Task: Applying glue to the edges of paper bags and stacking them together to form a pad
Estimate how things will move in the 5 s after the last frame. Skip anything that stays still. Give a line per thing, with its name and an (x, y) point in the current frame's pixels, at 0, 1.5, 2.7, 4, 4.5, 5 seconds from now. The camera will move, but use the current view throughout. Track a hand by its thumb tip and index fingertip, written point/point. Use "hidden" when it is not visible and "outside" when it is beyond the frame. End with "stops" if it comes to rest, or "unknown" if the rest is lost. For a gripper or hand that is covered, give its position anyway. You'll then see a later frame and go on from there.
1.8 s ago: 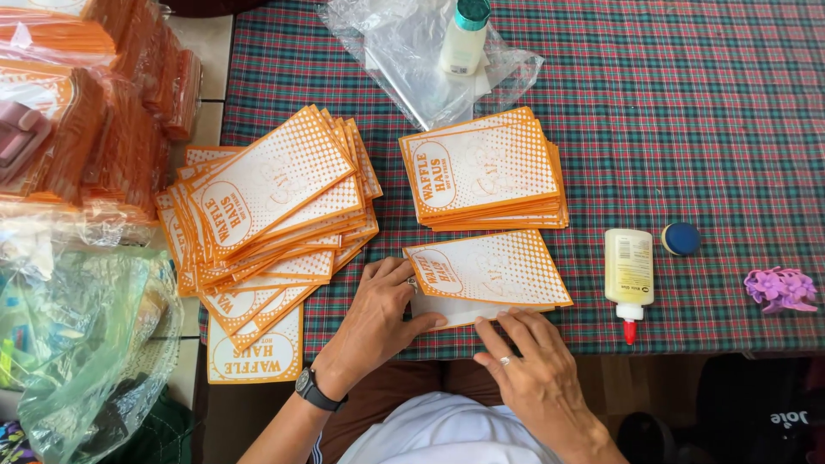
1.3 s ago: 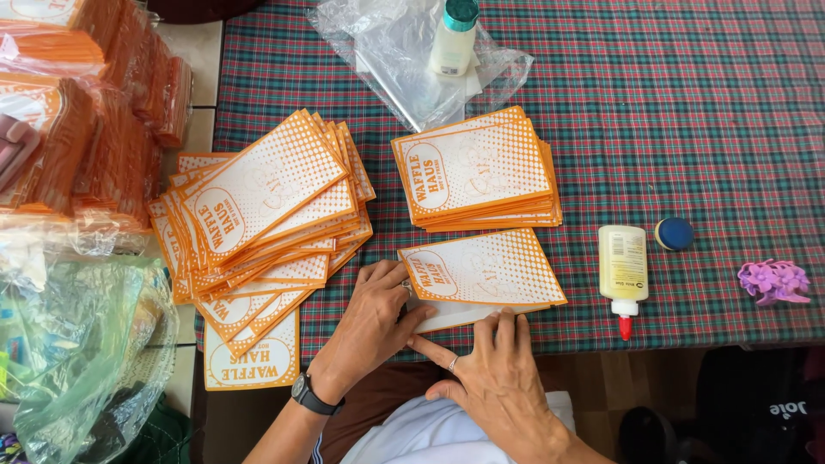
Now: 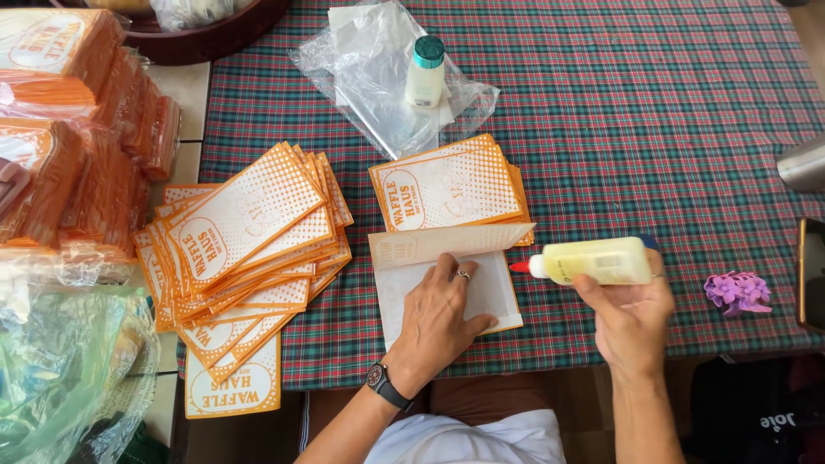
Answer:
yellow glue bottle with red nozzle: (590, 262) (557, 243) (466, 335) (606, 269) stops
orange and white Waffle Haus paper bag: (449, 277) (439, 265) (442, 257) (455, 290) (448, 288) (448, 287)
left hand: (490, 322)/(473, 269) (492, 318)/(466, 261) (462, 274)/(475, 266) (449, 346)/(445, 325) (409, 343)/(419, 322) (411, 338)/(415, 316)
right hand: (580, 280)/(619, 252) (552, 253)/(572, 242) (465, 345)/(483, 328) (604, 285)/(612, 284) (514, 326)/(506, 316) (516, 326)/(506, 311)

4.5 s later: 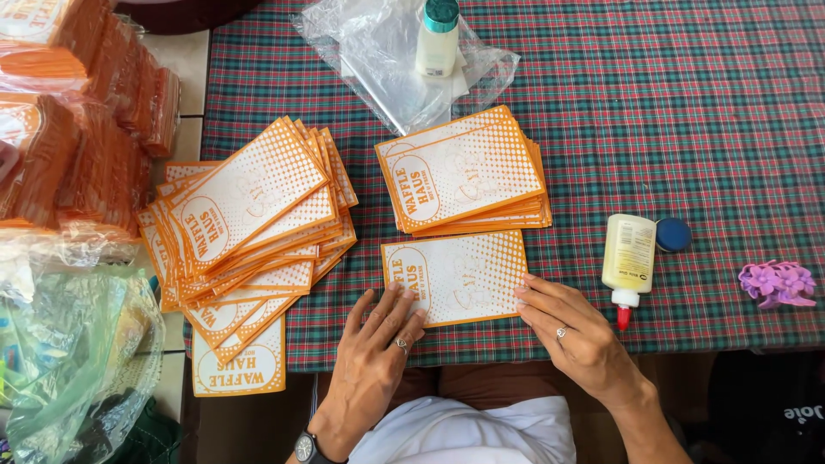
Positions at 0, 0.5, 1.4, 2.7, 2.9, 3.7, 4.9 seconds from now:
orange and white Waffle Haus paper bag: (455, 277) (455, 276) (455, 276) (445, 311) (444, 310) (453, 315) (479, 296)
orange and white Waffle Haus paper bag: (458, 168) (458, 168) (458, 168) (458, 168) (458, 168) (441, 178) (474, 293)
left hand: (413, 333)/(424, 311) (416, 327)/(421, 304) (409, 333)/(413, 321) (494, 317)/(485, 282) (495, 320)/(468, 261) (466, 398)/(458, 299) (441, 304)/(446, 290)
right hand: (525, 318)/(517, 308) (527, 317)/(517, 302) (520, 310)/(519, 296) (505, 332)/(497, 277) (501, 340)/(495, 277) (507, 228)/(477, 191) (594, 323)/(574, 316)

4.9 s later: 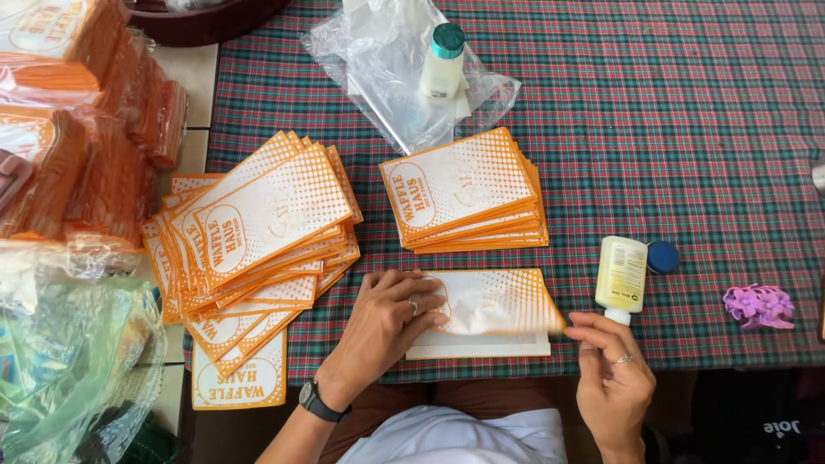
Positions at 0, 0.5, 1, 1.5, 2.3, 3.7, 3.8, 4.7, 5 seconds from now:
yellow glue bottle with red nozzle: (621, 277) (621, 277) (621, 277) (621, 277) (621, 277) (592, 262) (593, 271) (597, 275) (610, 326)
orange and white Waffle Haus paper bag: (477, 309) (476, 294) (465, 286) (467, 284) (467, 285) (463, 290) (464, 287) (463, 290) (463, 283)
left hand: (442, 317)/(447, 303) (525, 426)/(510, 391) (485, 306)/(516, 280) (516, 344)/(498, 302) (518, 351)/(500, 301) (506, 361)/(503, 254) (505, 361)/(503, 254) (510, 369)/(499, 274) (512, 356)/(493, 282)
right hand: (587, 338)/(569, 331) (543, 329)/(517, 311) (536, 335)/(536, 322) (554, 322)/(545, 315) (532, 350)/(543, 313) (578, 269)/(608, 256) (581, 277)/(610, 262) (590, 283)/(610, 267) (603, 336)/(615, 320)

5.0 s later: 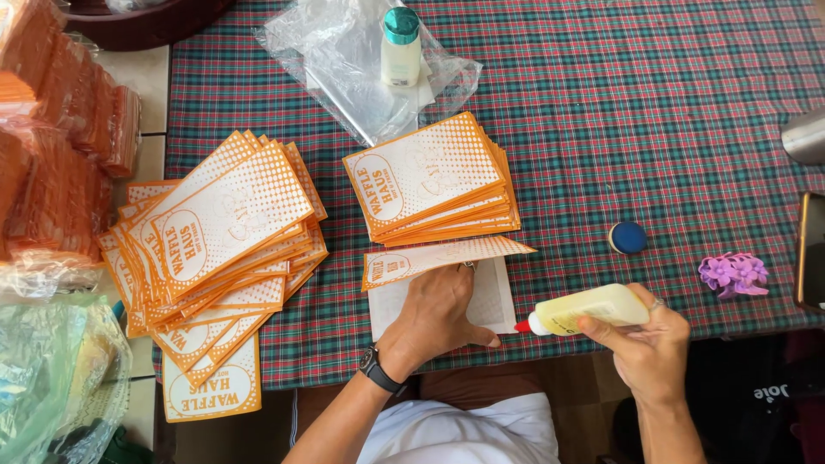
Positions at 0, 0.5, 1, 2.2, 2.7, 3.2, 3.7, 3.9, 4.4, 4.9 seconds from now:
yellow glue bottle with red nozzle: (588, 311) (592, 311) (533, 317) (590, 280) (570, 282) stops
orange and white Waffle Haus paper bag: (441, 277) (440, 274) (436, 273) (437, 290) stops
left hand: (494, 348)/(470, 274) (489, 320)/(460, 291) (455, 310)/(478, 260) (475, 383)/(464, 386) (394, 349)/(408, 331) (394, 345)/(405, 336) (404, 352)/(406, 333) (402, 351)/(402, 333) (477, 296)/(474, 267) (383, 284)/(371, 252)
right hand: (582, 321)/(594, 304) (584, 321)/(604, 301) (529, 324)/(546, 315) (600, 270)/(626, 238) (504, 328)/(499, 319) (504, 330)/(499, 319) (503, 320)/(501, 315) (509, 322)/(488, 262) (509, 323)/(484, 257) (505, 325)/(486, 252)

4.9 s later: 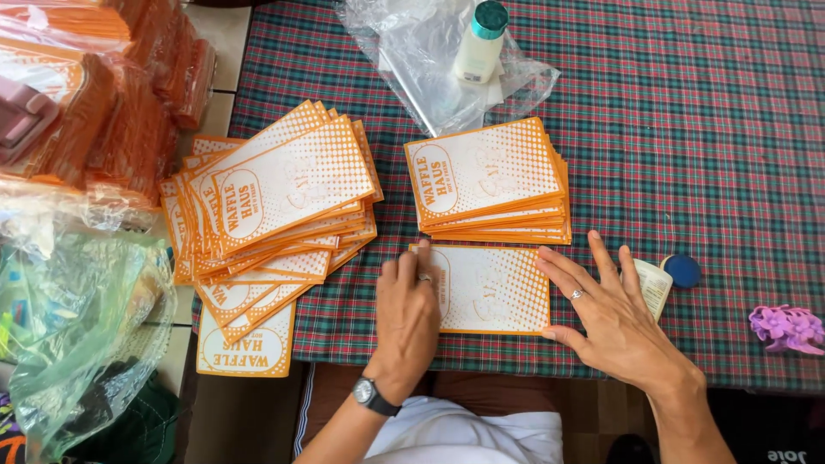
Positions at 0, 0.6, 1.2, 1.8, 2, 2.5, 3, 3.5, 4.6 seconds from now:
orange and white Waffle Haus paper bag: (480, 289) (482, 291) (413, 296) (301, 172) stops
orange and white Waffle Haus paper bag: (483, 170) (483, 170) (487, 202) (473, 304) (475, 306) (487, 298) (484, 275) (479, 252) (479, 253)
left hand: (427, 272)/(421, 238) (494, 344)/(415, 242) (381, 307)/(398, 277) (457, 330)/(459, 291) (454, 313)/(459, 293) (449, 336)/(452, 281) (436, 297)/(458, 279) (424, 304)/(445, 296) (427, 345)/(448, 298)
right hand: (543, 333)/(539, 257) (552, 326)/(556, 258) (546, 232)/(523, 220) (567, 334)/(553, 303) (581, 332)/(564, 305) (549, 328)/(514, 297) (541, 327)/(520, 300) (444, 366)/(440, 332) (446, 365)/(436, 338)

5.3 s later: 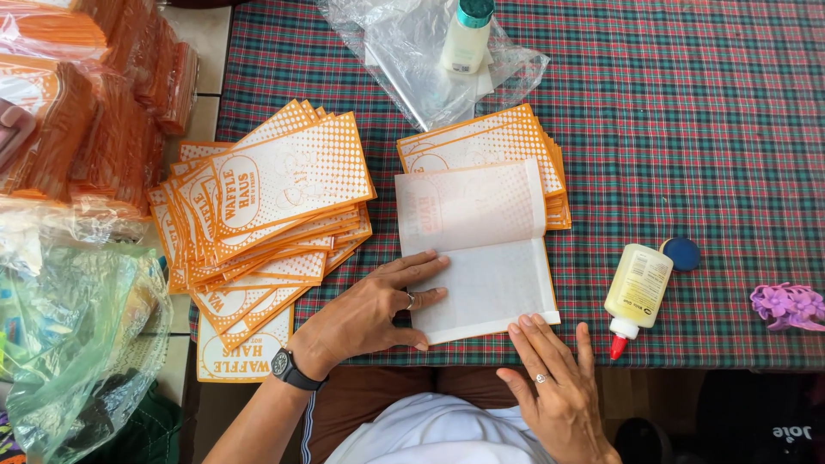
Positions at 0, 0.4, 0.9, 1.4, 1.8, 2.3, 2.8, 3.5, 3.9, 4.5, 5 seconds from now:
yellow glue bottle with red nozzle: (638, 289) (638, 289) (638, 289) (638, 289) (638, 289) (638, 289) (638, 289) (638, 289) (658, 283) (593, 255) (601, 297)
orange and white Waffle Haus paper bag: (474, 246) (476, 246) (474, 246) (474, 245) (473, 246) (474, 247) (474, 245) (459, 242) stops
left hand: (429, 346)/(450, 293) (428, 347)/(450, 295) (432, 343)/(449, 294) (432, 344)/(446, 293) (430, 343)/(447, 294) (430, 340)/(447, 295) (434, 342)/(446, 293) (501, 285)/(493, 280) (511, 316)/(499, 267) (518, 343)/(501, 257) (515, 352)/(501, 256)
right hand: (500, 369)/(512, 328) (468, 397)/(466, 332) (496, 380)/(498, 332) (549, 355)/(572, 322) (468, 371)/(477, 336) (433, 404)/(407, 347) (531, 366)/(544, 325) (647, 305)/(684, 281) (653, 292)/(671, 260) (586, 260)/(613, 252) (598, 304)/(614, 285)

